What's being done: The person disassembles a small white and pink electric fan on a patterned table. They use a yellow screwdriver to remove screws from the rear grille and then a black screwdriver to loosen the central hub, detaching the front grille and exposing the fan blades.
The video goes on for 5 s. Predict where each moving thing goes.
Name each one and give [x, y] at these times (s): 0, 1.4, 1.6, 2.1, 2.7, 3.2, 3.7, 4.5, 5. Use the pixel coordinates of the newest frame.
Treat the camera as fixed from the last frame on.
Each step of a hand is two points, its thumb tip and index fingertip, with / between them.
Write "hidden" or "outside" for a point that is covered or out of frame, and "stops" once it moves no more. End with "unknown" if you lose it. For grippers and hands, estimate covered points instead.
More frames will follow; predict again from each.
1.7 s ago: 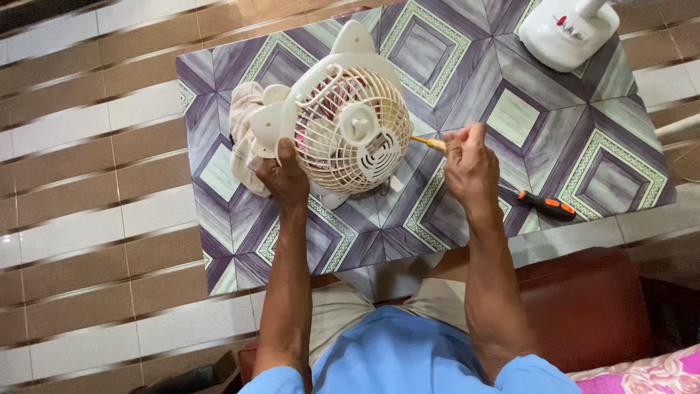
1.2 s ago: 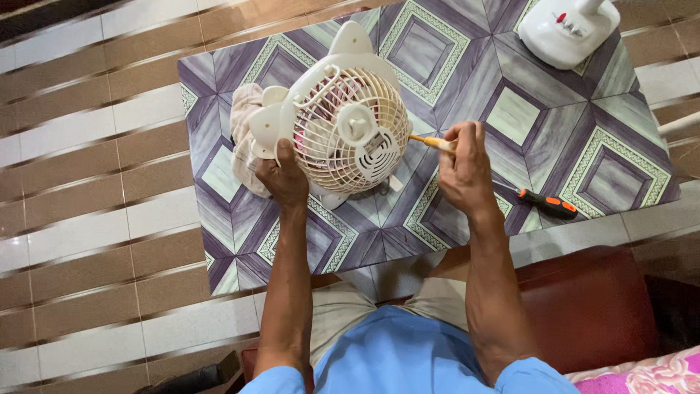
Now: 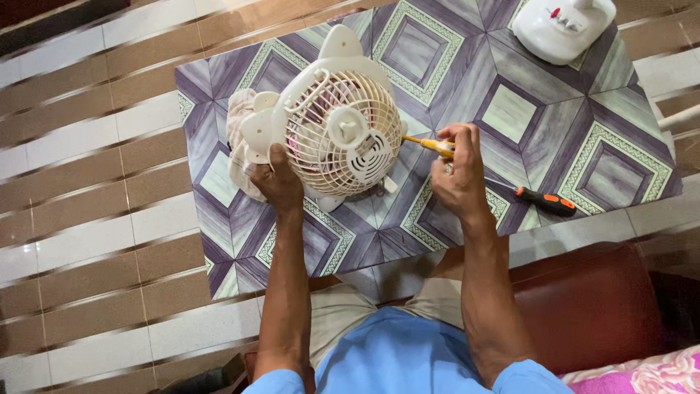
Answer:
white and pink electric fan: [331, 125] [329, 126] [330, 127] [387, 154] [333, 138] [347, 144] [351, 145] [353, 155] [354, 164]
yellow screwdriver: [433, 144] [422, 149] [428, 152] [457, 149] [430, 129] [426, 151] [414, 173] hidden hidden
left hand: [274, 146]/[288, 158] [273, 149]/[291, 161] [274, 145]/[289, 163] [347, 179]/[322, 166] [291, 170]/[282, 152] [315, 175]/[300, 165] [275, 196]/[297, 159] [322, 205]/[322, 175] [326, 183]/[320, 157]
right hand: [445, 150]/[445, 134] [426, 145]/[433, 140] [423, 157]/[437, 133] [441, 146]/[430, 156] [423, 137]/[432, 136] [419, 153]/[427, 144] [423, 145]/[428, 139] [349, 177]/[369, 169] [372, 184]/[390, 178]

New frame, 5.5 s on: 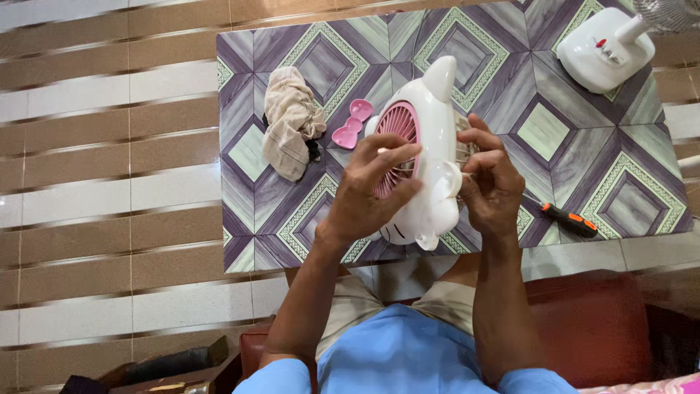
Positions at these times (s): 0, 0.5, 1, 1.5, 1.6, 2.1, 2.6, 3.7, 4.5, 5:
white and pink electric fan: [421, 151] [413, 152] [409, 155] [406, 156] [408, 156] [406, 151] [406, 148] [413, 141] [398, 140] [397, 141]
left hand: [419, 185]/[416, 147] [431, 207]/[425, 176] [418, 209]/[414, 183] [413, 207]/[409, 179] [410, 202]/[409, 178] [406, 201]/[409, 171] [406, 221]/[423, 166] [412, 213]/[426, 164] [361, 215]/[351, 206] [353, 209]/[348, 206]
right hand: [455, 175]/[462, 171] [430, 185]/[444, 179] [417, 191]/[435, 181] [418, 189]/[434, 179] [418, 189]/[436, 178] [422, 182]/[439, 175] [418, 178]/[436, 169] [421, 168]/[441, 160] [394, 155]/[413, 156] [398, 161]/[412, 153]

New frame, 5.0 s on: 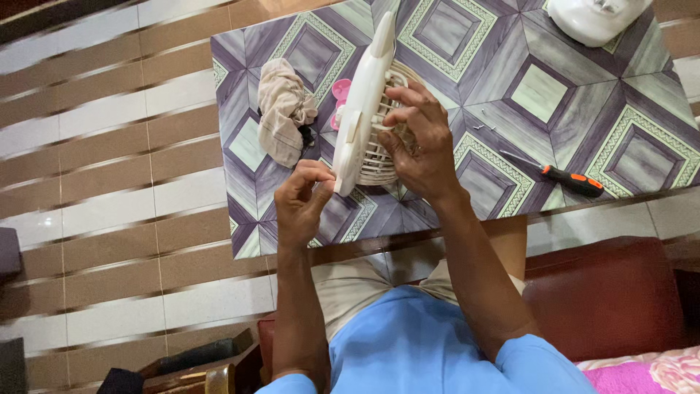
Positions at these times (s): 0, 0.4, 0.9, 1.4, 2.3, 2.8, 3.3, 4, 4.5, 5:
white and pink electric fan: [370, 112] [368, 111] [371, 106] [364, 98] [357, 96] [362, 100] [366, 102] [357, 85] [338, 80] [337, 84]
left hand: [334, 183]/[330, 181] [345, 187]/[338, 185] [337, 173]/[334, 175] [323, 164]/[315, 160] [322, 164]/[313, 156] [311, 155]/[315, 155] [308, 155]/[312, 154] [298, 111]/[304, 118] [257, 93]/[274, 103] [252, 91]/[270, 95]
right hand: [374, 132]/[385, 122] [376, 135]/[388, 127] [355, 154]/[384, 116] [341, 145]/[370, 112] [344, 148]/[369, 112] [353, 138]/[372, 121] [356, 145]/[376, 126] [356, 107]/[376, 83] [395, 94]/[402, 72] [396, 111]/[405, 83]

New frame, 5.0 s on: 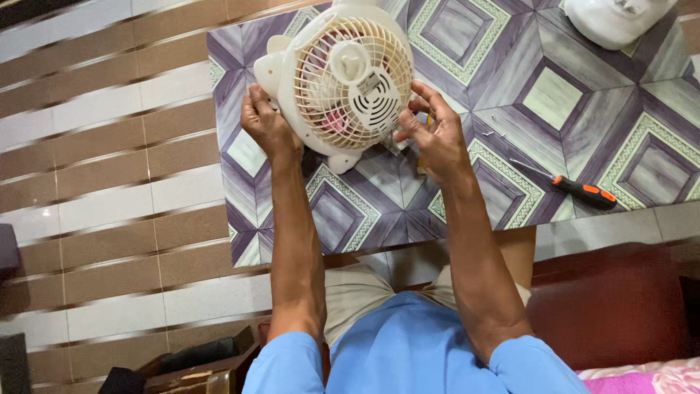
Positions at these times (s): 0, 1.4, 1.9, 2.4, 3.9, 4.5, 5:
white and pink electric fan: [341, 83] [346, 106] [343, 112] [343, 106] [404, 85] [385, 87] [370, 86]
left hand: [252, 89]/[271, 93] [259, 129]/[271, 119] [261, 122]/[274, 119] [262, 112]/[279, 124] [364, 90]/[355, 108] [350, 122]/[342, 121] [330, 138]/[323, 136]
right hand: [402, 114]/[412, 83] [459, 90]/[470, 78] [407, 139]/[399, 110] [426, 65]/[433, 48] [480, 90]/[485, 87] [415, 121]/[410, 118] [420, 95]/[425, 84]

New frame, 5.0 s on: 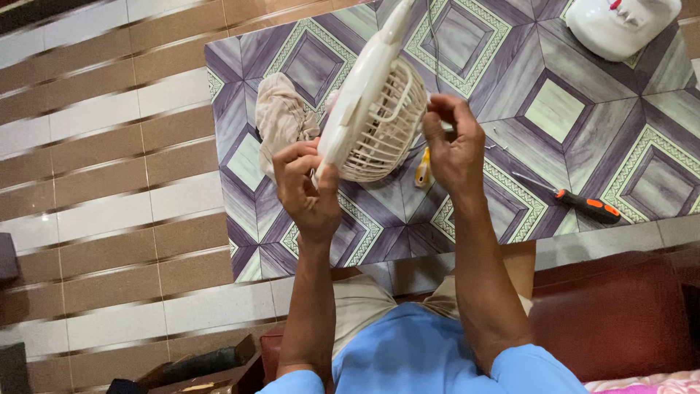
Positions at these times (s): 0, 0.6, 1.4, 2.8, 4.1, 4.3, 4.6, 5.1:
white and pink electric fan: [372, 109] [359, 111] [365, 114] [386, 138] [386, 129] [387, 130] [407, 117] [404, 118]
round white hub cap: hidden hidden hidden [341, 142] [344, 159] [352, 166] [404, 162] [423, 155]
left hand: [331, 164]/[323, 162] [310, 180]/[312, 175] [332, 125]/[327, 116] [348, 148]/[345, 130] [325, 98]/[308, 65] [331, 108]/[312, 69] [363, 140]/[325, 119] [387, 159]/[346, 137]
right hand: [423, 114]/[427, 100] [354, 170]/[376, 96] [353, 174]/[379, 103] [411, 202]/[417, 131] [467, 168]/[463, 148] [405, 194]/[444, 160] [448, 139]/[465, 93] [410, 154]/[428, 153]

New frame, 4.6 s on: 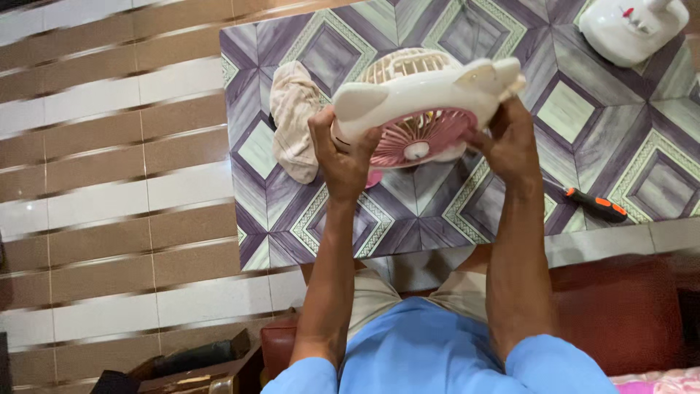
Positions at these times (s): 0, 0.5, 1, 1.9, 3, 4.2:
round white hub cap: [417, 151] [435, 145] [435, 157] [436, 183] [507, 125] [507, 125]
left hand: [377, 129]/[341, 107] [400, 148]/[361, 125] [396, 147]/[357, 127] [394, 144]/[352, 124] [370, 163]/[339, 160] [373, 192]/[351, 176]
right hand: [457, 131]/[475, 88] [420, 145]/[438, 145] [410, 166]/[443, 146] [427, 188]/[434, 178] [457, 130]/[468, 121] [472, 158]/[472, 156]

